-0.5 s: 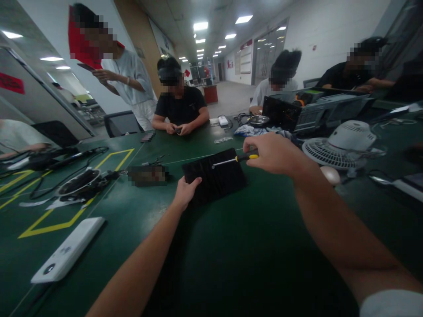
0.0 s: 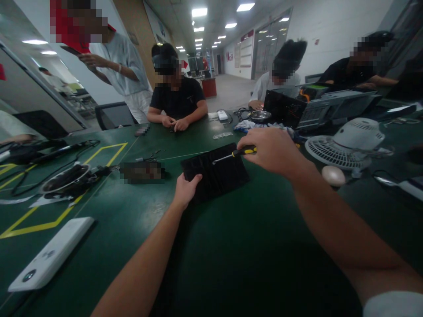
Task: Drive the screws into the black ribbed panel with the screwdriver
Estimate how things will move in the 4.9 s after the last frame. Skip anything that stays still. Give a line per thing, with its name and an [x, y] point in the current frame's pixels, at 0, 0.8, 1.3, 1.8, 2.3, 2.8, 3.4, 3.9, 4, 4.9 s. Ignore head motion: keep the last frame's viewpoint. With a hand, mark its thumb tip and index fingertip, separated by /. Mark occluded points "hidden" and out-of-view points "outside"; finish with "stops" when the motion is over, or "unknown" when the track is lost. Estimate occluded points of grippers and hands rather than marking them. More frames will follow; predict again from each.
right hand: [246, 152]/[238, 150] [243, 154]/[235, 154] [240, 159]/[243, 159] [251, 153]/[249, 149] [246, 156]/[242, 152] [245, 154]/[237, 150] [242, 156]/[235, 153] [242, 160]/[242, 159] [242, 157]/[245, 159] [247, 157]/[240, 153]

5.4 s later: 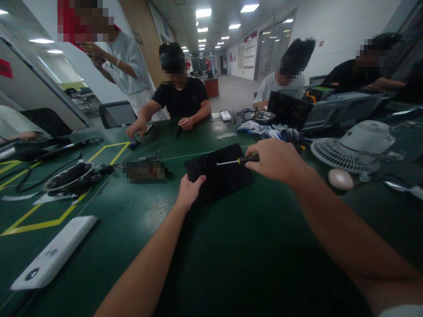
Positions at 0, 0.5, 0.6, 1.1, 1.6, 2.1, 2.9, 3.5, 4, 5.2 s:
yellow and black screwdriver: [239, 161] [243, 154] [242, 153] [240, 158] [240, 159] [239, 160] [239, 158] [238, 158] [239, 163] [239, 159]
right hand: [248, 162]/[247, 160] [253, 156]/[252, 153] [253, 156]/[249, 150] [251, 159]/[245, 154] [250, 159]/[244, 155] [250, 161]/[245, 157] [252, 157]/[242, 153] [251, 156]/[241, 154] stops

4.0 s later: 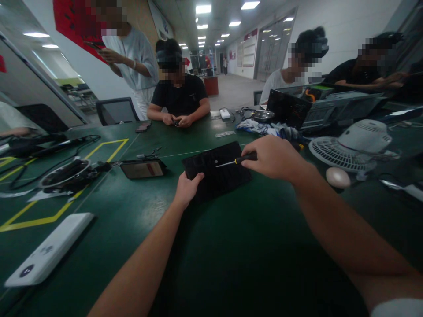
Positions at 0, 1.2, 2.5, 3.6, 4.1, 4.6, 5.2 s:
right hand: [245, 160]/[243, 158] [243, 156]/[241, 155] [251, 159]/[250, 154] [245, 157]/[245, 156] [244, 157]/[246, 156] [251, 160]/[250, 152] [247, 156]/[244, 151]

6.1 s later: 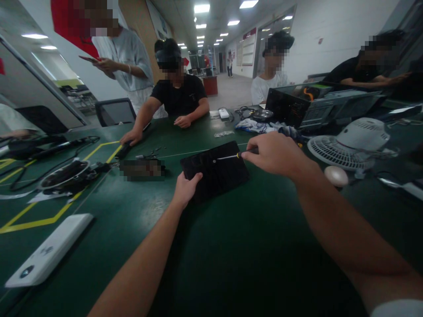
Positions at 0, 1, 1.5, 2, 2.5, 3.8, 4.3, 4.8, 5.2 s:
right hand: [244, 154]/[249, 155] [242, 156]/[241, 151] [242, 156]/[241, 152] [242, 154]/[243, 151] [244, 155]/[238, 151] [245, 157]/[238, 155] [242, 157]/[237, 155] [244, 148]/[242, 150] [244, 153]/[240, 150]

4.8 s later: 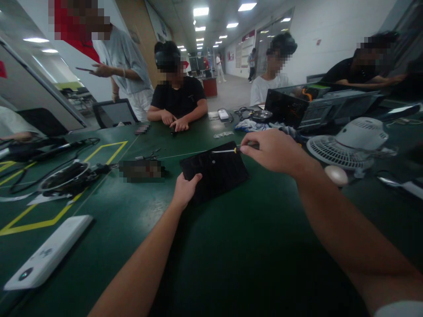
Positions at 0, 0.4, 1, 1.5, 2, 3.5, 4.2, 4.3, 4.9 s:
yellow and black screwdriver: [236, 150] [235, 153] [232, 156] [231, 157] [234, 159] [234, 156] [232, 156] [233, 157] [237, 156]
right hand: [242, 148]/[241, 150] [243, 153]/[239, 150] [239, 155]/[235, 154] [239, 157]/[235, 156] [239, 154]/[243, 160] [243, 155]/[237, 151] [240, 157]/[237, 153] [240, 157]/[240, 156] [249, 157]/[244, 152]

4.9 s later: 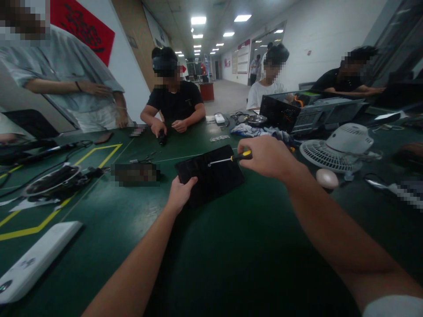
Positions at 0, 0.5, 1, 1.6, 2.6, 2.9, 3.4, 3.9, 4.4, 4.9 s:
right hand: [244, 160]/[240, 155] [241, 161]/[236, 157] [241, 159]/[234, 155] [240, 149]/[232, 155] [243, 158]/[238, 152] [241, 159]/[234, 154] [239, 160]/[231, 155] [237, 159]/[234, 155] [234, 163]/[237, 159] [241, 156]/[236, 151]

